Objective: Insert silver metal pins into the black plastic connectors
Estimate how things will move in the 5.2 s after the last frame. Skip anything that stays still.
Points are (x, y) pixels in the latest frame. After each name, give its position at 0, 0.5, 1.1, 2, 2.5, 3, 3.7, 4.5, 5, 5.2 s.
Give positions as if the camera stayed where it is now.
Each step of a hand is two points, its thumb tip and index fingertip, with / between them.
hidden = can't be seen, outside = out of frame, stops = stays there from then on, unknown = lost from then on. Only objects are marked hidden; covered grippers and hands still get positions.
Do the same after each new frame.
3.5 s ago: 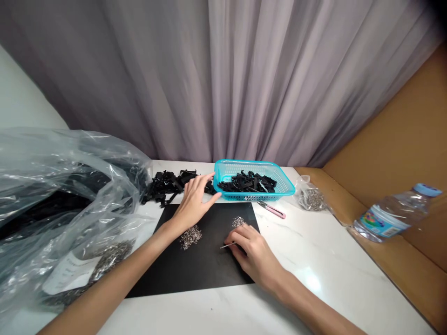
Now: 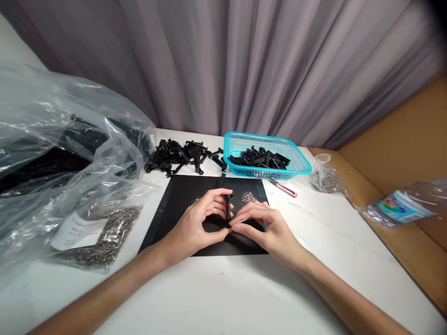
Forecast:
black plastic connector: (228, 209) (228, 211) (229, 211) (231, 213) (233, 217) (231, 220) (229, 214) (227, 214) stops
thin metal tool: hidden hidden hidden hidden hidden hidden (261, 209) (245, 222) (249, 217) (245, 220)
left hand: (230, 229)/(232, 195) (230, 228)/(234, 194) (228, 228)/(233, 194) (232, 229)/(236, 197) (228, 228)/(237, 198) (229, 228)/(239, 201) (233, 232)/(234, 196) (229, 230)/(229, 197) stops
right hand: (233, 224)/(230, 227) (233, 224)/(231, 225) (233, 226)/(231, 228) (233, 230)/(234, 232) (234, 235)/(237, 227) (229, 237)/(234, 232) (260, 205)/(244, 214) (247, 214)/(237, 227) stops

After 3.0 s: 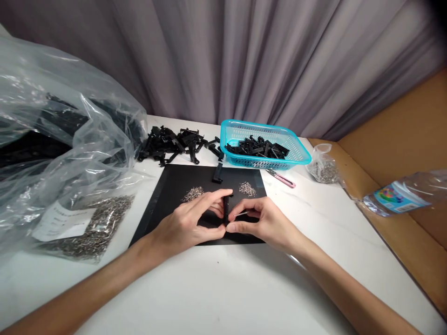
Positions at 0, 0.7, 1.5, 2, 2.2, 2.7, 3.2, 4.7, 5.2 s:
black plastic connector: (226, 210) (224, 204) (222, 205) (221, 203) (220, 204) (219, 205) (220, 203) (211, 188) (217, 195)
thin metal tool: hidden (257, 199) (240, 212) (244, 207) (240, 211) (239, 214) (257, 194) (278, 175) (277, 176)
left hand: (224, 219)/(235, 191) (228, 223)/(229, 186) (225, 221)/(225, 188) (226, 221)/(224, 189) (226, 220)/(222, 188) (227, 221)/(222, 190) (226, 222)/(223, 188) (221, 200)/(210, 176) (225, 209)/(218, 181)
right hand: (224, 227)/(229, 222) (256, 194)/(239, 204) (242, 205)/(232, 217) (246, 202)/(236, 215) (243, 204)/(233, 215) (241, 208)/(228, 215) (261, 185)/(247, 201) (255, 183)/(254, 188) (253, 182)/(251, 184)

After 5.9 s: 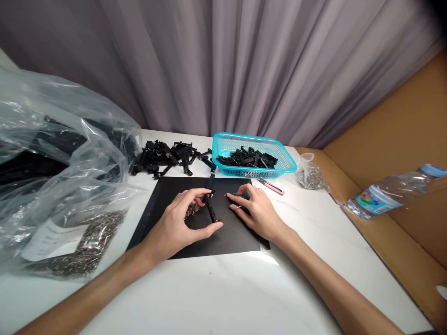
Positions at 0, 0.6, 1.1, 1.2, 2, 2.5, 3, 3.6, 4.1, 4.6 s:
black plastic connector: (210, 208) (213, 211) (214, 210) (213, 210) (216, 215) (218, 216) (219, 218) stops
thin metal tool: (250, 194) (235, 202) (233, 214) (236, 214) hidden hidden hidden hidden (242, 213) (237, 216)
left hand: (218, 222)/(211, 194) (219, 225)/(212, 195) (220, 227)/(213, 195) (220, 227)/(214, 195) (221, 233)/(218, 199) (222, 233)/(219, 200) (223, 237)/(220, 201) stops
right hand: (233, 206)/(228, 195) (229, 204)/(226, 192) (227, 207)/(225, 208) (228, 206)/(227, 208) (227, 210)/(232, 209) (226, 214)/(226, 212) (227, 213)/(226, 209) (229, 214)/(227, 213) (228, 210)/(230, 211) (224, 209)/(223, 210)

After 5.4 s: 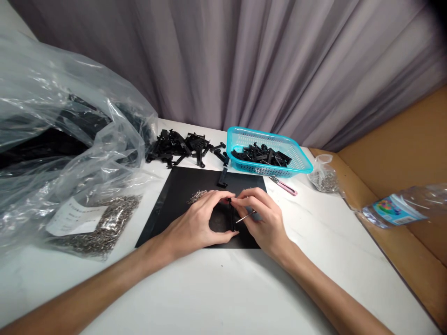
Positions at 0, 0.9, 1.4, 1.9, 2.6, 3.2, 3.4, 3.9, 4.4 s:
thin metal tool: (243, 218) hidden hidden (259, 196) (248, 205) (246, 205) (247, 205) (247, 202) (251, 201)
left hand: (232, 228)/(235, 199) (232, 234)/(233, 204) (234, 237)/(238, 205) (231, 237)/(237, 205) (233, 239)/(236, 203) (233, 239)/(237, 204) (234, 239)/(238, 205) (232, 239)/(236, 204) (232, 236)/(236, 202)
right hand: (239, 203)/(232, 208) (236, 202)/(235, 200) (234, 206)/(234, 201) (260, 185)/(249, 196) (249, 199)/(244, 206) (247, 202)/(242, 207) (247, 203)/(240, 207) (252, 197)/(243, 203) (254, 198)/(251, 214)

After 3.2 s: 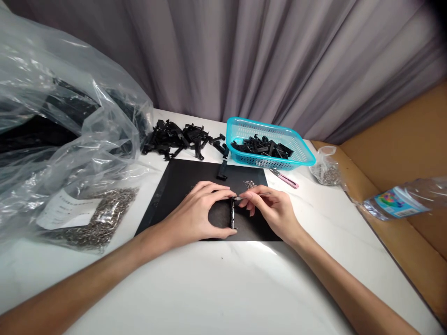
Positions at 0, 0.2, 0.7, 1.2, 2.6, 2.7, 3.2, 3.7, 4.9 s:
black plastic connector: (222, 170) (222, 170) (222, 170) (222, 170) (222, 170) (222, 170) (229, 182) (237, 185) (225, 199)
thin metal tool: (246, 197) (247, 198) (246, 194) (250, 194) (281, 165) (275, 172) (250, 204) (247, 209) hidden
left hand: (232, 232)/(236, 196) (233, 232)/(237, 197) (231, 232)/(235, 197) (231, 229)/(235, 195) (228, 200)/(230, 182) (226, 199)/(229, 185) (220, 194)/(226, 192) (221, 195)/(233, 183) (226, 210)/(231, 182)
right hand: (247, 195)/(241, 200) (246, 196)/(240, 200) (251, 189)/(242, 196) (254, 191)/(251, 206) (269, 163)/(272, 158) (259, 178)/(256, 181) (249, 203)/(239, 190) (247, 211)/(234, 197) (245, 200)/(243, 199)

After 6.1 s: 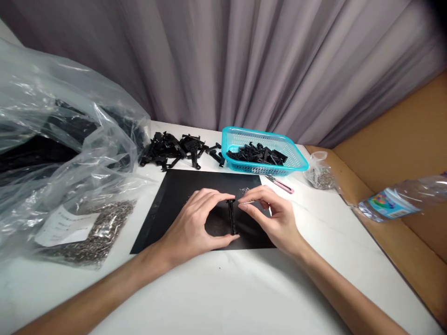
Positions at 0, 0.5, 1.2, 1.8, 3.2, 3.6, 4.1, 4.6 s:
thin metal tool: hidden hidden (242, 210) (241, 215) (238, 225) (240, 227) (240, 228) (238, 232)
right hand: (243, 205)/(241, 205) (241, 206)/(237, 206) (242, 207)/(236, 209) (242, 208)/(235, 209) (243, 213)/(234, 206) (244, 210)/(236, 206) (244, 213)/(233, 206) (239, 212)/(229, 208)

